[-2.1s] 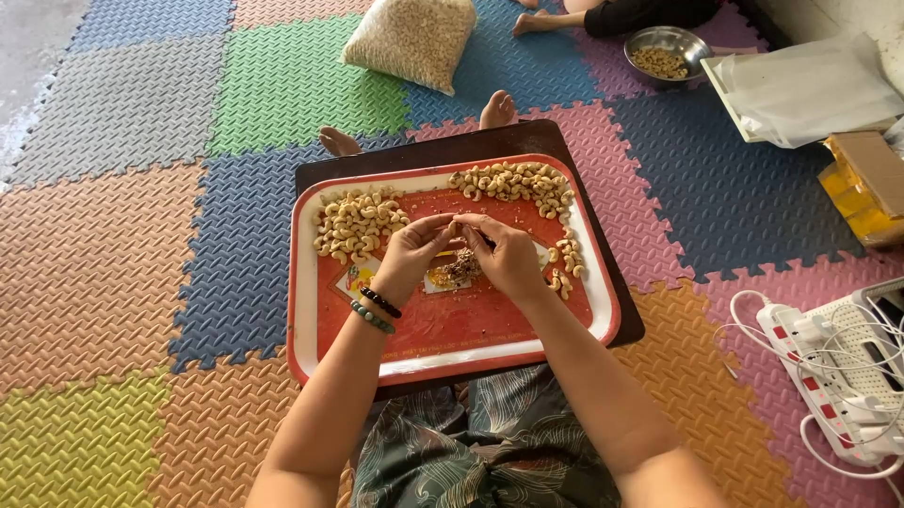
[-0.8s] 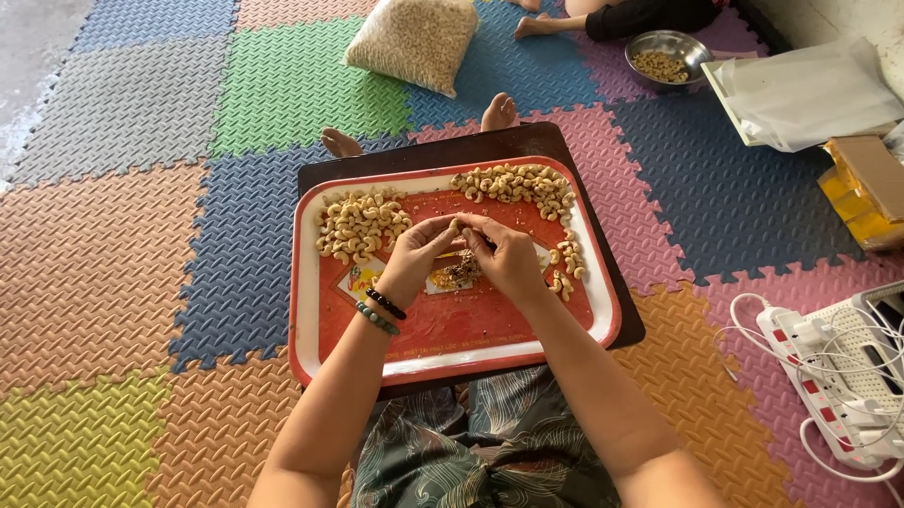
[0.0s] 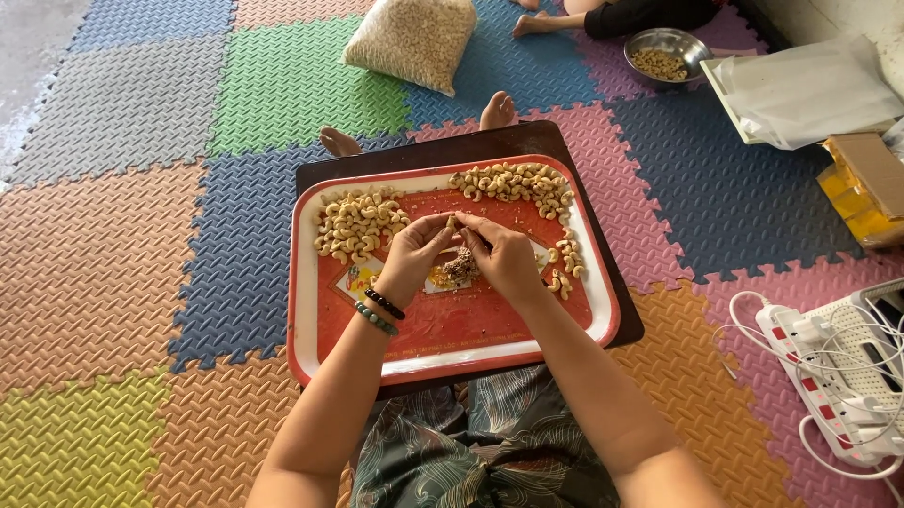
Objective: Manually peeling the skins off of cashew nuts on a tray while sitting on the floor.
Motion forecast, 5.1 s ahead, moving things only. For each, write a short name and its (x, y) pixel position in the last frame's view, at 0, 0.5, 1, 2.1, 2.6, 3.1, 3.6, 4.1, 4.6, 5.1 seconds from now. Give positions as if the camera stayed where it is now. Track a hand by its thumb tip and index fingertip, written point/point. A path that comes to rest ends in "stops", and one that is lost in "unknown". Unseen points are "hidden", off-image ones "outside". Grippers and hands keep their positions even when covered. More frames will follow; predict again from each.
small black-handled peeling knife: (487, 243) (485, 247) (500, 251) (531, 220) (550, 235) (489, 223) (481, 246) (494, 249) stops
cashew nut: hidden hidden hidden hidden hidden (462, 228) (445, 218) (449, 223) stops
left hand: (448, 229)/(451, 213) (446, 229)/(449, 213) (440, 223)/(445, 208) (422, 219)/(422, 201) (450, 225)/(445, 239) (458, 239)/(458, 215) (440, 226)/(440, 211) (446, 228)/(443, 218) stops
right hand: (462, 230)/(455, 214) (455, 237)/(449, 219) (489, 211)/(473, 204) (513, 211)/(510, 183) (526, 254)/(528, 213) (454, 228)/(470, 200) (457, 234)/(450, 218) stops

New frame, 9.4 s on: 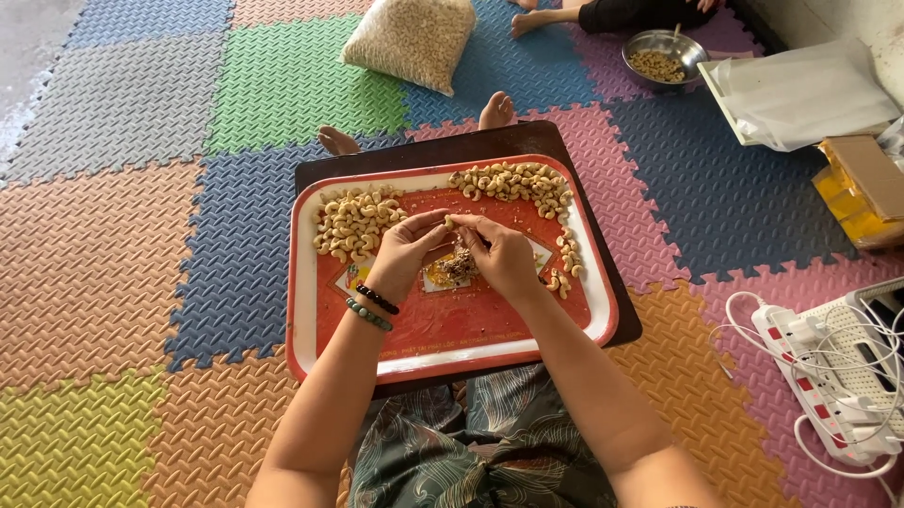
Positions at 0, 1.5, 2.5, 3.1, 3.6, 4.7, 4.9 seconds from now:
small black-handled peeling knife: (489, 247) (510, 254) (501, 261) (499, 261) (499, 263) (510, 255) (515, 252)
left hand: (441, 228)/(443, 212) (448, 229)/(453, 221) (457, 227)/(454, 225) (452, 229)/(451, 228) (442, 230)/(446, 228) (440, 217)/(445, 222) (438, 236)/(446, 213)
right hand: (459, 230)/(452, 217) (484, 217)/(477, 221) (472, 227)/(465, 222) (465, 232)/(456, 223) (467, 230)/(454, 219) (486, 222)/(482, 224) (496, 212)/(497, 226)

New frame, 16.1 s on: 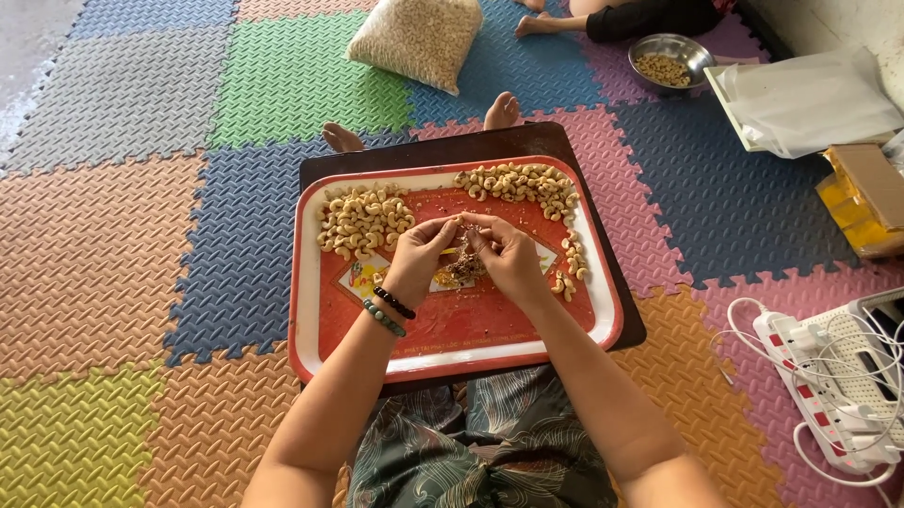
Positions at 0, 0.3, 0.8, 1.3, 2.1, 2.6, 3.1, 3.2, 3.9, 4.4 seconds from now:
small black-handled peeling knife: (494, 244) (494, 244) (494, 244) (497, 245) (544, 265) (489, 223) (487, 242) stops
right hand: (469, 233)/(461, 216) (467, 234)/(460, 218) (466, 232)/(459, 220) (472, 233)/(464, 223) (533, 289)/(520, 250) (456, 226)/(466, 192) (456, 236)/(452, 220) (459, 236)/(454, 221) (460, 236)/(451, 227) (457, 229)/(448, 222)

